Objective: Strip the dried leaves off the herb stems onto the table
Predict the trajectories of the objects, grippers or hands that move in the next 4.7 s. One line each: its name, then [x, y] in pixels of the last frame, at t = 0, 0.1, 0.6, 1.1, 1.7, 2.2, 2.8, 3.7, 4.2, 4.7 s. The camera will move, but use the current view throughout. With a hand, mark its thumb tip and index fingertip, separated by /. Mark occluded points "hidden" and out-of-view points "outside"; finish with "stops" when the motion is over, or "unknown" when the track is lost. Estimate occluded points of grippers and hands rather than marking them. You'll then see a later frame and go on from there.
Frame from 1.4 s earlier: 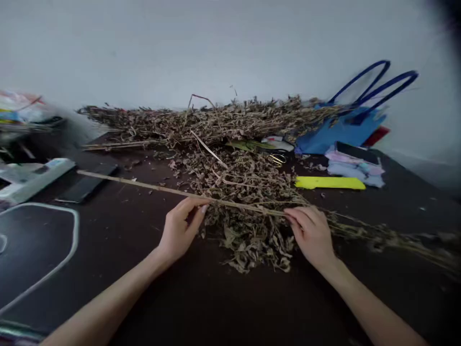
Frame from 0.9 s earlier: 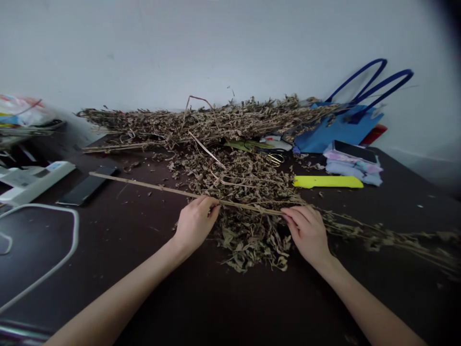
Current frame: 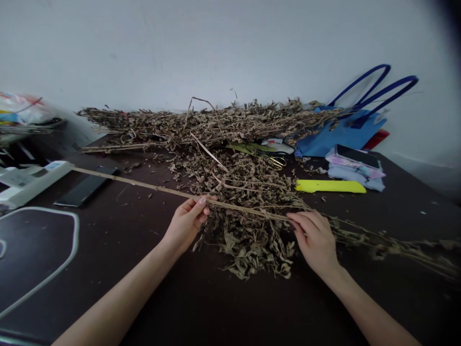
left hand: [208, 201]/[210, 200] [208, 200]/[210, 200] [208, 198]/[211, 207] [207, 199]/[208, 205] [203, 196]/[204, 203] [206, 199]/[206, 205] [213, 207]/[214, 211] [209, 201]/[208, 205] stops
right hand: [293, 223]/[288, 216] [293, 222]/[287, 216] [296, 224]/[286, 217] [291, 224]/[284, 215] [286, 231]/[282, 225] [283, 230]/[277, 220] [272, 230]/[265, 228] [291, 225]/[285, 215] [291, 225]/[283, 221] [284, 231]/[277, 226]

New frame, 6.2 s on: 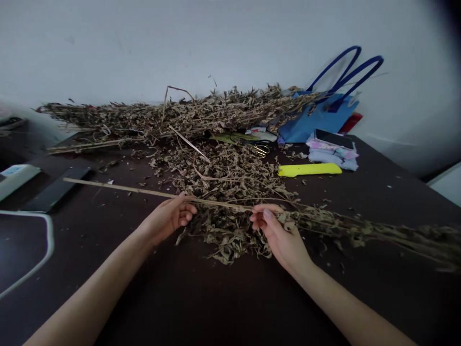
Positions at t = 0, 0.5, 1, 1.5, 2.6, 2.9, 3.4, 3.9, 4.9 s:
long dried herb stem: [256, 210] [263, 212] [265, 215] [265, 216] [271, 222] [273, 223] [274, 225] [276, 229] [273, 230]
left hand: [188, 194]/[192, 205] [207, 212]/[209, 206] [242, 214]/[244, 212] [239, 215]/[238, 218] [240, 220]/[238, 227] [238, 221]/[242, 215] [233, 221]/[238, 221] [234, 227]/[240, 222] [235, 223]/[237, 225]
right hand: [267, 212]/[259, 212] [264, 212]/[254, 211] [263, 213]/[254, 212] [261, 213]/[251, 214] [260, 211]/[251, 214] [265, 210]/[254, 212] [267, 210]/[257, 209] [260, 217]/[249, 218] [257, 220]/[251, 213]

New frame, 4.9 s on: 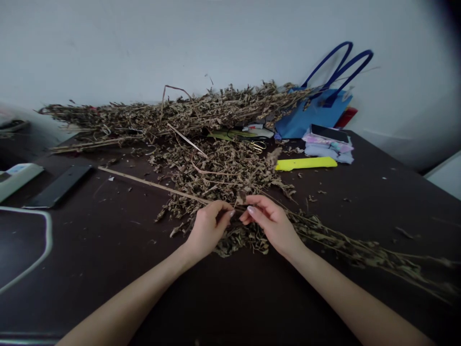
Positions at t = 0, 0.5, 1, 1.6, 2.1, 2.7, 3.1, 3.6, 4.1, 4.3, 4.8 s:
left hand: [231, 212]/[233, 214] [230, 207]/[229, 213] [230, 210]/[230, 212] [230, 213]/[232, 216] [232, 216]/[233, 221] [229, 214]/[229, 220] [230, 218]/[228, 222] [232, 218]/[230, 223] [232, 219]/[233, 222] [234, 219]/[231, 224] [235, 218]/[236, 216]
right hand: [251, 208]/[246, 202] [236, 217]/[233, 208] [239, 215]/[234, 219] [239, 213]/[239, 204] [242, 212]/[239, 218] [241, 212]/[240, 211] [241, 211]/[247, 199] [247, 204]/[246, 204] [247, 205]/[243, 202] [247, 206]/[244, 208] [243, 209]/[242, 212]

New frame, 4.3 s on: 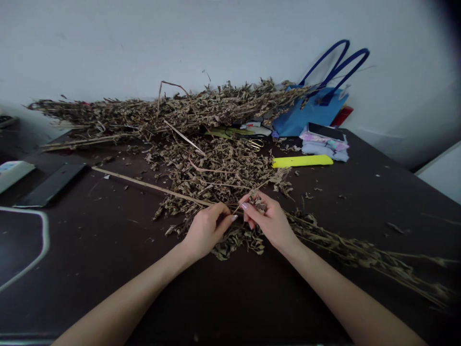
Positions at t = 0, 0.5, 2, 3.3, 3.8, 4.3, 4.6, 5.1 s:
right hand: [245, 204]/[242, 206] [241, 206]/[240, 209] [248, 202]/[246, 202] [251, 203]/[246, 205] [253, 201]/[246, 197] [260, 195]/[255, 194] [271, 187]/[269, 186] [276, 182]/[274, 186]

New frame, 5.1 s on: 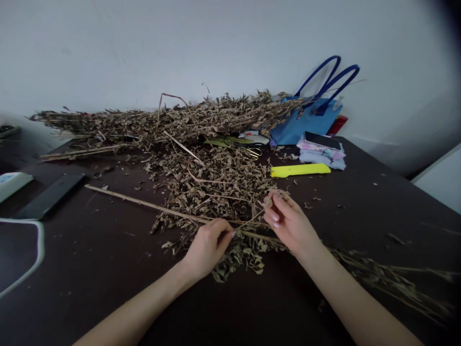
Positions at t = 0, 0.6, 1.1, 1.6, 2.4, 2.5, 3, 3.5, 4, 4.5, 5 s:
long dried herb stem: [259, 236] [258, 236] [260, 237] [261, 239] [258, 234] [258, 234] [251, 215] [256, 209] [253, 200] [246, 202] [247, 200]
left hand: [230, 233]/[233, 238] [231, 234]/[234, 240] [232, 232]/[233, 237] [234, 234]/[236, 238] [199, 225]/[212, 223] [198, 227]/[211, 222] [202, 209]/[207, 208] [212, 218]/[218, 203] [233, 244]/[238, 238] [218, 219]/[220, 204] [210, 215]/[217, 203]
right hand: [274, 195]/[272, 199] [272, 195]/[271, 196] [272, 198]/[268, 185] [269, 200]/[263, 204] [269, 199]/[271, 180] [271, 200]/[273, 180] [261, 213]/[255, 209] [260, 213]/[256, 214] [268, 208]/[262, 204] [266, 210]/[260, 207] [269, 209]/[264, 204]

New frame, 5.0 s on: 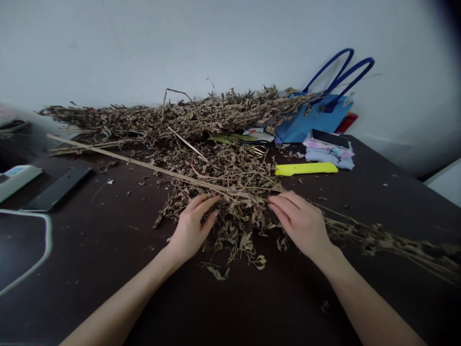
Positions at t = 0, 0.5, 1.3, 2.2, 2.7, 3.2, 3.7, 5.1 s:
long dried herb stem: [251, 197] [250, 194] [245, 197] [250, 196] [243, 198] [240, 204] [244, 208] [248, 212]
pile of loose dried leaves: [224, 190] [224, 187] [221, 184] [221, 182] stops
left hand: [214, 211]/[221, 199] [240, 257]/[248, 226] [228, 272]/[243, 241] [305, 261]/[311, 243] [258, 281]/[267, 253] [201, 250]/[213, 237] [209, 208]/[205, 201] [231, 218]/[232, 216]
right hand: [274, 207]/[268, 202] [278, 206]/[272, 200] [283, 207]/[276, 202] [287, 206]/[282, 201] [280, 208]/[273, 203] [270, 212]/[265, 207] [265, 214]/[259, 210] [260, 216]/[254, 211]

